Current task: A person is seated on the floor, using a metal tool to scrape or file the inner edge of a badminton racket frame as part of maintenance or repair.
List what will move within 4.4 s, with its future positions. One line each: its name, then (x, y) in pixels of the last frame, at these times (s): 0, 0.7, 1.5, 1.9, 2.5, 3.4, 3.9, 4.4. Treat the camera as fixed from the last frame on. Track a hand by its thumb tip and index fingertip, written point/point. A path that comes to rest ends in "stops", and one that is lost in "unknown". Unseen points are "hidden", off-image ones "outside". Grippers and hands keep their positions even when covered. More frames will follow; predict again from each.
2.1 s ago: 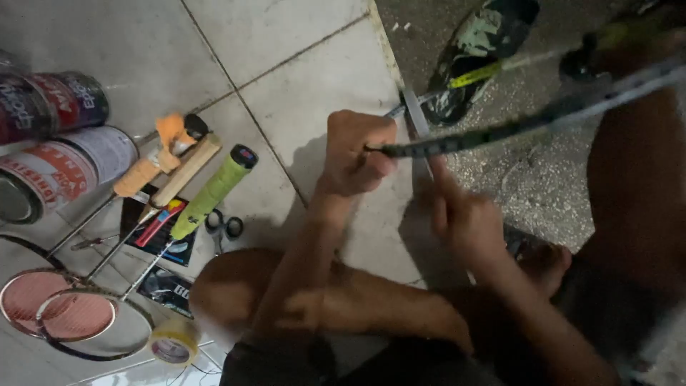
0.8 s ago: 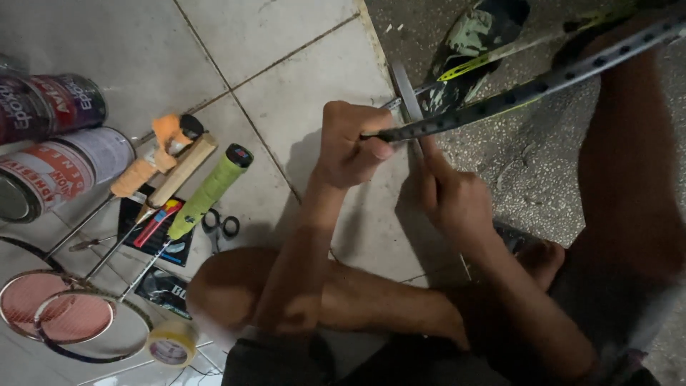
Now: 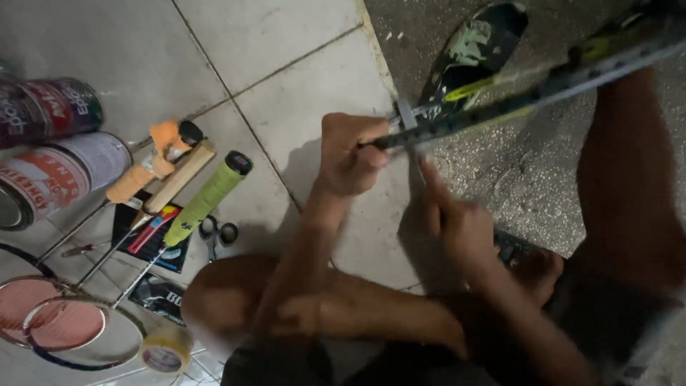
black and neon yellow badminton racket: (520, 99) (486, 63) (487, 84) (465, 73) (432, 73) (420, 102) (415, 104) (414, 114)
flat metal file: (415, 139) (417, 151) (399, 153) (400, 142) (393, 132) (391, 134) (398, 153) (395, 130)
left hand: (382, 157)/(371, 166) (333, 159)/(338, 164) (338, 170)/(343, 166) (329, 163)/(342, 166) (335, 148)/(333, 163) (293, 113)/(315, 140) (283, 97)/(305, 136) (269, 87)/(299, 132)
right hand: (440, 205)/(427, 163) (434, 205)/(422, 164) (425, 208)/(409, 169) (422, 196)/(406, 156) (415, 190)/(399, 147) (413, 194)/(405, 155) (420, 215)/(412, 179) (424, 193)/(410, 157)

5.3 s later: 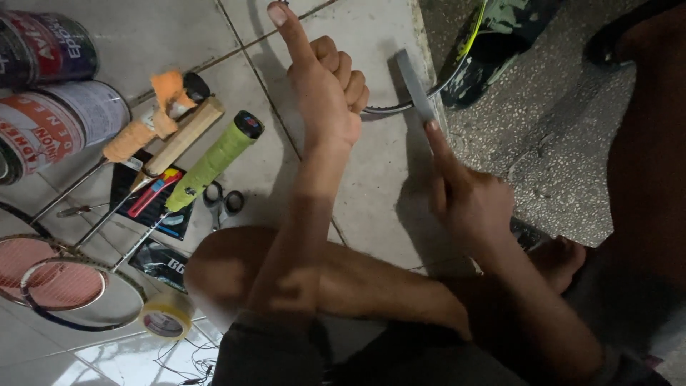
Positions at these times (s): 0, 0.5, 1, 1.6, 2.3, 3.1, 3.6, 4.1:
black and neon yellow badminton racket: (450, 73) (453, 71) (460, 63) (464, 66) (513, 55) (603, 132) (569, 164) (545, 173)
flat metal file: (420, 102) (431, 134) (441, 136) (444, 115) (449, 135) (439, 131) (438, 121) (433, 110)
left hand: (286, 29)/(314, 82) (285, 24)/(313, 83) (289, 35)/(321, 90) (311, 66)/(337, 106) (386, 121)/(371, 147) (456, 228)/(404, 183) (462, 253)/(411, 198) (456, 257)/(414, 204)
right hand: (439, 168)/(435, 130) (445, 200)/(446, 158) (461, 196)/(457, 169) (464, 183)/(462, 149) (469, 203)/(460, 164) (456, 193)/(451, 151) (466, 187)/(452, 143) (460, 175)/(447, 133)

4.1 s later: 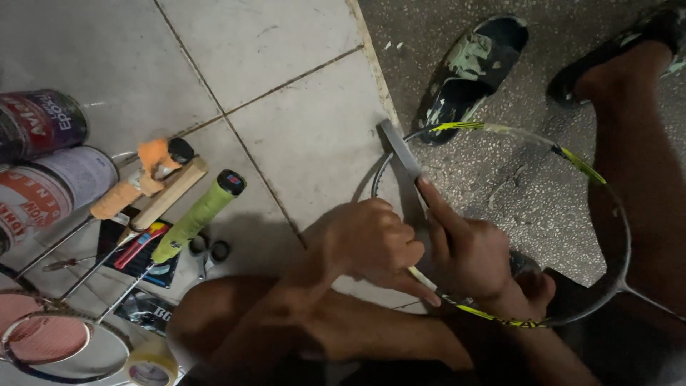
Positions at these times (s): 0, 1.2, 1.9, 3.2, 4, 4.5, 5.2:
black and neon yellow badminton racket: (509, 225) (520, 230) (525, 215) (531, 182) (534, 217) (506, 230) (497, 228)
flat metal file: (407, 161) (412, 177) (407, 167) (406, 158) (409, 162) (412, 179) (414, 176)
left hand: (434, 306)/(393, 254) (431, 313)/(387, 261) (423, 305)/(378, 255) (390, 255)/(355, 225) (421, 304)/(374, 253) (433, 307)/(389, 262) (430, 305)/(396, 259)
right hand: (436, 221)/(421, 182) (438, 235)/(428, 196) (434, 226)/(423, 183) (422, 220)/(411, 178) (433, 221)/(423, 186) (441, 241)/(430, 203) (439, 232)/(425, 195)

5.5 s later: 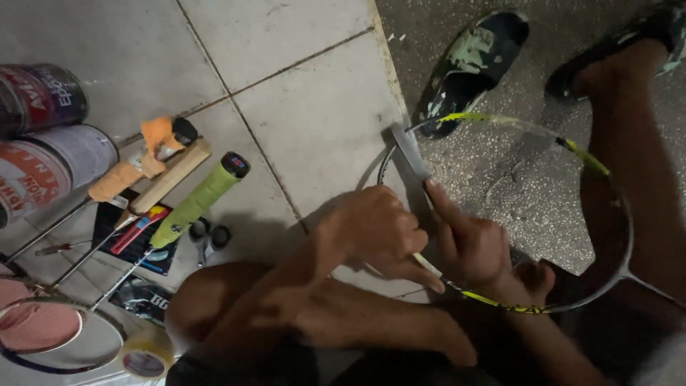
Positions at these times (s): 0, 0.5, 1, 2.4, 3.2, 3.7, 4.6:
black and neon yellow badminton racket: (509, 214) (539, 170) (511, 114) (446, 78) (483, 79) (491, 74) (521, 90)
flat metal file: (414, 161) (408, 137) (411, 153) (409, 134) (413, 159) (414, 152) (412, 152)
left hand: (436, 294)/(395, 245) (414, 271)/(375, 229) (358, 196)/(356, 187) (332, 149)/(336, 169) (359, 156)/(346, 178) (362, 154)/(342, 174) (379, 155)/(348, 177)
right hand: (440, 221)/(427, 184) (433, 197)/(424, 161) (437, 214)/(426, 177) (433, 198)/(418, 158) (436, 219)/(424, 181) (437, 213)/(429, 174) (430, 210)/(425, 173)

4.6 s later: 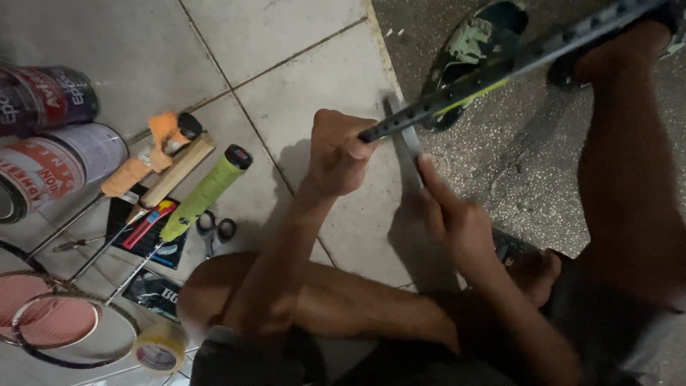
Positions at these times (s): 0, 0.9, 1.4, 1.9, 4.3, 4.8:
black and neon yellow badminton racket: (509, 66) (526, 86) (548, 127) (519, 191) outside (494, 377)
flat metal file: (411, 139) (417, 151) (415, 131) (473, 174) hidden hidden
left hand: (373, 137)/(346, 162) (382, 152)/(360, 168) (431, 201)/(384, 189) (455, 273)/(404, 229) (254, 279)/(268, 288) (172, 254)/(278, 265)
right hand: (430, 197)/(423, 160) (438, 205)/(428, 169) (436, 191)/(424, 166) (476, 219)/(486, 173) unknown

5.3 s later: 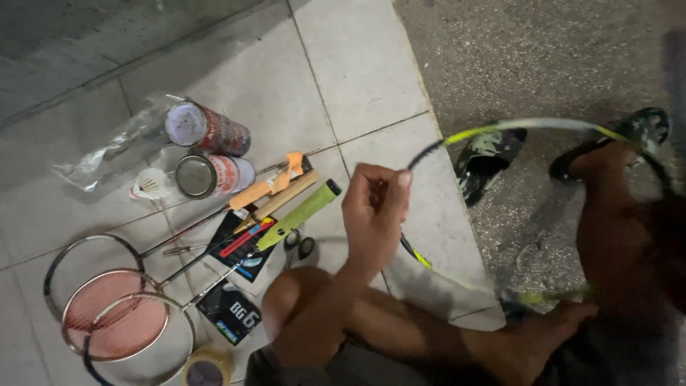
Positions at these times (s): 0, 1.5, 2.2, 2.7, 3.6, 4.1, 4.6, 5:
black and neon yellow badminton racket: (541, 212) (442, 98) stops
flat metal file: hidden (376, 170) (376, 200) (396, 159) outside outside outside (677, 180)
white and blue badminton racket with green grip: (210, 287) (210, 287) (221, 284) (143, 347) (462, 299) (552, 382) outside (442, 305)
left hand: (399, 175)/(403, 180) (302, 203)/(296, 176) (269, 225)/(256, 220) (242, 271)/(198, 295) (348, 263)/(357, 249) (389, 279)/(373, 240) (549, 234)/(561, 204) (478, 203)/(479, 193)

